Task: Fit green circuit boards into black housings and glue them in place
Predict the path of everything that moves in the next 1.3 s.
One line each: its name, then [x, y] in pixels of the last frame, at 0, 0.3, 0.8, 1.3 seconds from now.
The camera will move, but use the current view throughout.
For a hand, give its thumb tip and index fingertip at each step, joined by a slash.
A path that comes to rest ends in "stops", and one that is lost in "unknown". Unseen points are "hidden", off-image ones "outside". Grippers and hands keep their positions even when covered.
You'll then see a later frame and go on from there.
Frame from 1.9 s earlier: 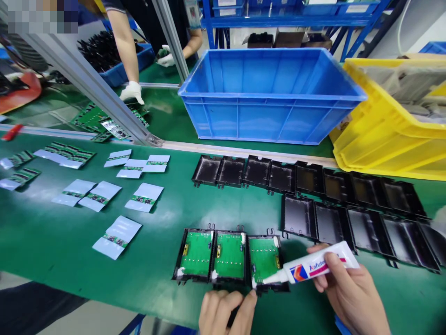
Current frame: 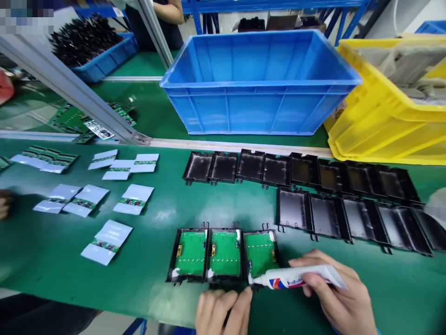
right hand: [304, 270]/[293, 268] [305, 270]/[293, 267] [305, 274]/[293, 266] [313, 278]/[299, 268]

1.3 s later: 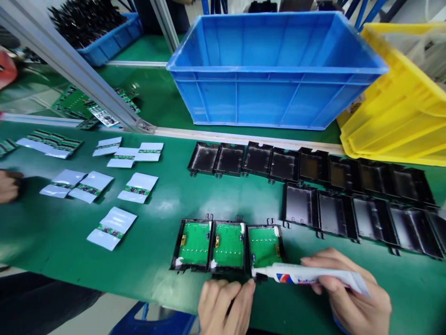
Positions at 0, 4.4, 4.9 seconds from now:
white glue tube: [310, 275] outside outside
right hand: [321, 274]/[307, 264] [316, 275]/[317, 269] [276, 277]/[283, 267]

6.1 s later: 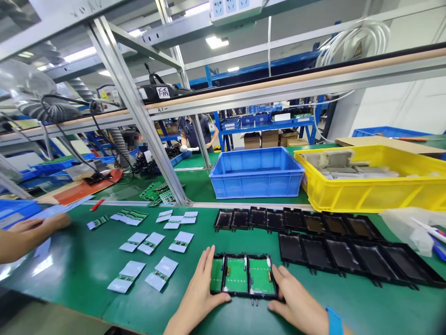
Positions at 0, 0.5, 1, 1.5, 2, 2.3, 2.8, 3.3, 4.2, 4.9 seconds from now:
black housing with green board: [217, 274] [216, 250] stops
black housing with green board: [236, 275] [236, 250] stops
black housing with green board: [261, 276] [257, 250] stops
green circuit board with white backing: [181, 242] [181, 242] [183, 240] [242, 258] [287, 279] [324, 270] [316, 279] [292, 299] stops
black plastic housing: [291, 248] [291, 248] [291, 248] [291, 248] [291, 248] [291, 248] [290, 296] [292, 307] stops
left hand: [221, 293]/[212, 246] [223, 260]/[211, 227] [185, 244]/[176, 232] [239, 259]/[242, 243] [287, 278]/[289, 264] [304, 270]/[300, 253] [289, 314]/[291, 318] outside/[272, 271] outside/[287, 295] outside/[287, 297]
right hand: [274, 305]/[270, 265] [268, 264]/[266, 244] [287, 276]/[277, 262] [267, 279]/[260, 277] [300, 287]/[297, 277] [336, 283]/[334, 275] [335, 292]/[330, 281] [305, 300]/[301, 297] [300, 293]/[299, 300] [301, 291]/[298, 300]

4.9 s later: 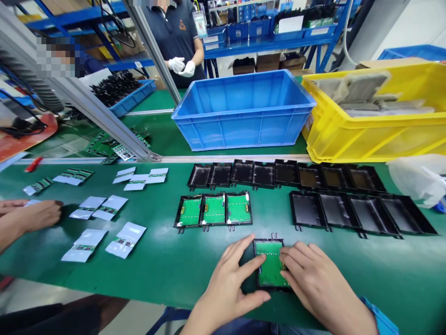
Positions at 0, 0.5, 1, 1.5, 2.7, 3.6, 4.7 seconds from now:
left hand: [266, 296]/[266, 258] [263, 292]/[266, 261] [260, 291]/[265, 259] [270, 301]/[264, 259] [265, 291]/[265, 261] [284, 294]/[270, 263] [183, 257]/[169, 234]
right hand: [285, 261]/[279, 264] [286, 263]/[278, 263] [288, 268]/[281, 267] [290, 264]/[279, 264] [291, 268]/[277, 263] [287, 276]/[270, 261] unknown

